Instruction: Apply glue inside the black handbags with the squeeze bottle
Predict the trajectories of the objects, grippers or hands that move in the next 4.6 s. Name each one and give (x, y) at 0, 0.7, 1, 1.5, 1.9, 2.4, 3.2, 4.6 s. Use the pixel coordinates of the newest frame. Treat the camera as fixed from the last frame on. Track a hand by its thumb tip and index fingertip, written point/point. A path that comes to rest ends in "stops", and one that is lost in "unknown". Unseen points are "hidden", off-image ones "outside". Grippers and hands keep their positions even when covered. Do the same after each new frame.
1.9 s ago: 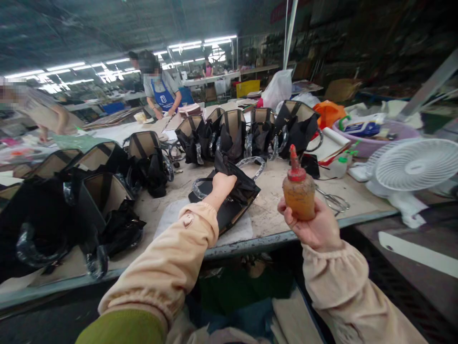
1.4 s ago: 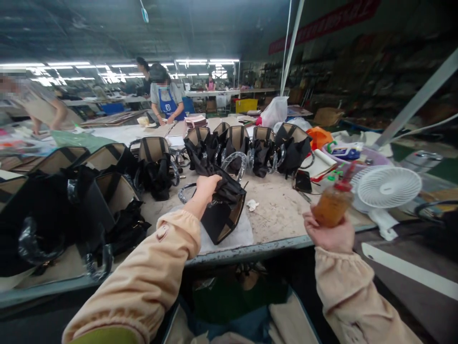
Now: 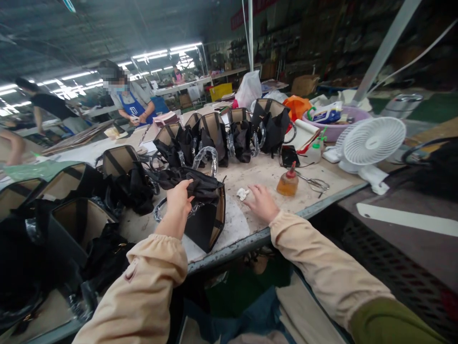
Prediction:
small white crumpled wipe: (243, 194) (228, 189) (226, 192) (231, 195) (228, 198) (238, 210) (225, 202) (253, 181)
left hand: (193, 180)/(187, 179) (192, 180)/(186, 180) (190, 180)/(184, 181) (189, 181)/(183, 182) (189, 182)/(183, 182) (188, 181)/(183, 182) (188, 182)/(183, 183) (163, 216)/(167, 212)
right hand: (244, 202)/(246, 188) (232, 198)/(228, 191) (229, 201)/(221, 195) (233, 198)/(231, 190) (231, 200)/(225, 194) (241, 206)/(235, 205) (231, 201)/(222, 198) (258, 192)/(254, 188)

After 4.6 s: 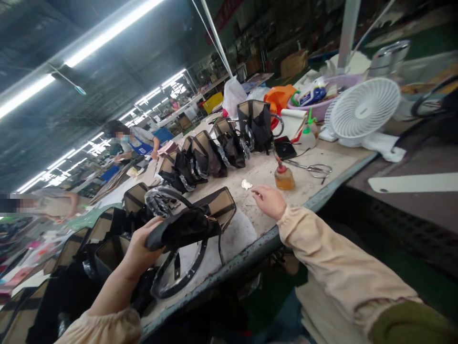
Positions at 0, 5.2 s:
left hand: (167, 241)/(168, 237) outside

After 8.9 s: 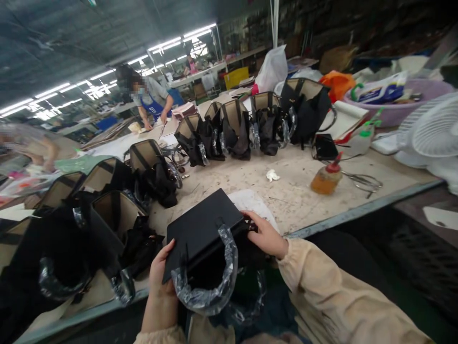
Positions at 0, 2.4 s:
plain black handbag with wrapped handles: (205, 237) (215, 235)
left hand: (177, 245)/(185, 237) (225, 256)/(226, 252)
right hand: (249, 234)/(238, 214) (231, 250)/(226, 248)

